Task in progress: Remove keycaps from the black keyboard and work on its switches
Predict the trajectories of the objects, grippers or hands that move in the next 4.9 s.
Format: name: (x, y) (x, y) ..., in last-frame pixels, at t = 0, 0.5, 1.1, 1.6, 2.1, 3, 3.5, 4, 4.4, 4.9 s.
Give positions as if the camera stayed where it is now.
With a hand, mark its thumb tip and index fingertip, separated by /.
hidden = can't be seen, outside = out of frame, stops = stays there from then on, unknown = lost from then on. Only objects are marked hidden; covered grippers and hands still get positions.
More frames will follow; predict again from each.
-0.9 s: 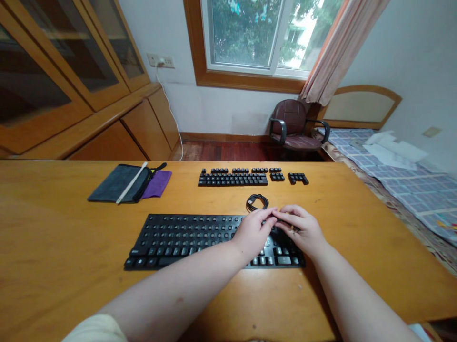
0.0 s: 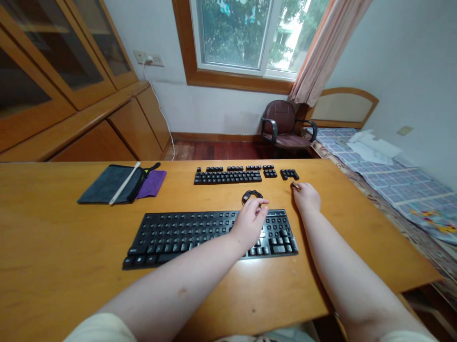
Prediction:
keycap puller with black handle: (298, 187) (293, 184) (294, 184) (295, 183) (296, 183) (290, 213) (288, 227) (291, 218) (294, 208) (294, 203)
small black keycap: hidden hidden hidden hidden hidden hidden (280, 235) (275, 221) (270, 209) (269, 205)
left hand: (265, 208)/(269, 205) (266, 211)/(269, 205) (266, 212)/(270, 206) (266, 212)/(270, 206) (266, 213)/(270, 207) (282, 247)/(279, 218) (280, 246)/(278, 217) (282, 247)/(278, 218) (277, 225)/(275, 212) (267, 210)/(271, 203)
right hand: (295, 187)/(294, 187) (294, 186)/(292, 181) (293, 187)/(292, 178) (293, 187)/(293, 178) (294, 185)/(294, 178) (280, 227)/(281, 228) (285, 231)/(280, 234) unknown

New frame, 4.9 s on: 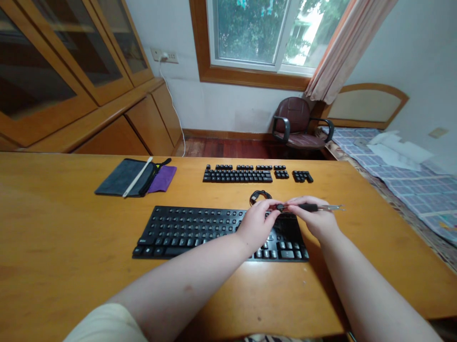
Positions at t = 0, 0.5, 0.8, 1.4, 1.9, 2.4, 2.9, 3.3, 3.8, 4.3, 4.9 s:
keycap puller with black handle: (308, 207) (308, 203) (310, 199) (293, 222) (316, 192) (315, 189) (323, 186) (321, 187) (314, 190) stops
small black keycap: (280, 207) (283, 210) (281, 210) (278, 209) (307, 193) (309, 187) (316, 185) (313, 187) (306, 188) stops
right hand: (288, 207)/(288, 206) (291, 207)/(290, 206) (306, 194)/(296, 203) (284, 217)/(275, 208) (310, 194)/(311, 191) (310, 190)/(310, 188) (321, 186)/(320, 184) (312, 187)/(315, 185) (304, 191)/(307, 185) stops

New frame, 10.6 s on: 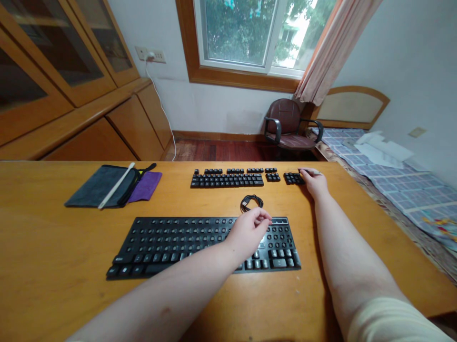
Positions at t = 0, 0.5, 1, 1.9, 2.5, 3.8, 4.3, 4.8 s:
keycap puller with black handle: (309, 172) (309, 173) (305, 168) (306, 169) (306, 169) (317, 168) (322, 169) (327, 171)
right hand: (300, 171)/(299, 170) (300, 171)/(299, 170) (299, 165)/(299, 165) (297, 167)/(297, 169) (298, 168)/(297, 171) (315, 165)/(311, 169) (320, 166)/(315, 170) (325, 167)/(319, 173)

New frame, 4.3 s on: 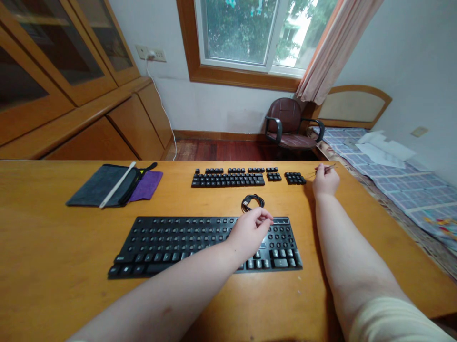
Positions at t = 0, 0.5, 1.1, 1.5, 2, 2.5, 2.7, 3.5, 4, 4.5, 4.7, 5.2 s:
keycap puller with black handle: (323, 169) (329, 170) (323, 170) (328, 169) (312, 173) (311, 174) (312, 173) (309, 176) stops
right hand: (321, 165)/(316, 170) (327, 166)/(320, 173) (319, 166)/(316, 173) (325, 165)/(319, 171) (304, 178)/(307, 183) (303, 179)/(306, 183) (303, 177)/(307, 182) (298, 185)/(302, 176) (299, 185)/(302, 176) (302, 176)/(302, 177) stops

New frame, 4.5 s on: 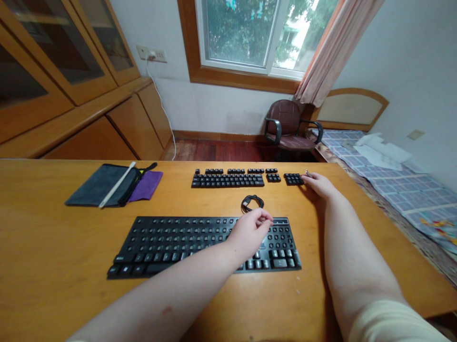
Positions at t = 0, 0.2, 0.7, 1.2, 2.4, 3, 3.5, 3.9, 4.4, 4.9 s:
black keyboard: (207, 244) (207, 244) (207, 244) (207, 244) (207, 244) (207, 244) (207, 244) (208, 244) (198, 246) (196, 245)
keycap puller with black handle: (308, 175) (308, 175) (308, 174) (307, 173) hidden hidden hidden (312, 190) (300, 228) (294, 226)
left hand: (269, 223)/(273, 223) (269, 223)/(273, 223) (269, 223)/(274, 223) (269, 223)/(273, 224) (270, 223)/(273, 224) (269, 223)/(273, 224) (269, 222)/(273, 223) (289, 276)/(288, 236) (283, 261)/(275, 229) (289, 259)/(282, 227)
right hand: (301, 178)/(301, 178) (302, 178)/(301, 179) (303, 179)/(302, 178) (303, 178)/(302, 175) (300, 174)/(297, 169) (290, 177)/(286, 174) (295, 174)/(292, 171) (329, 184)/(304, 186) (299, 213)/(295, 228) (292, 212)/(289, 227)

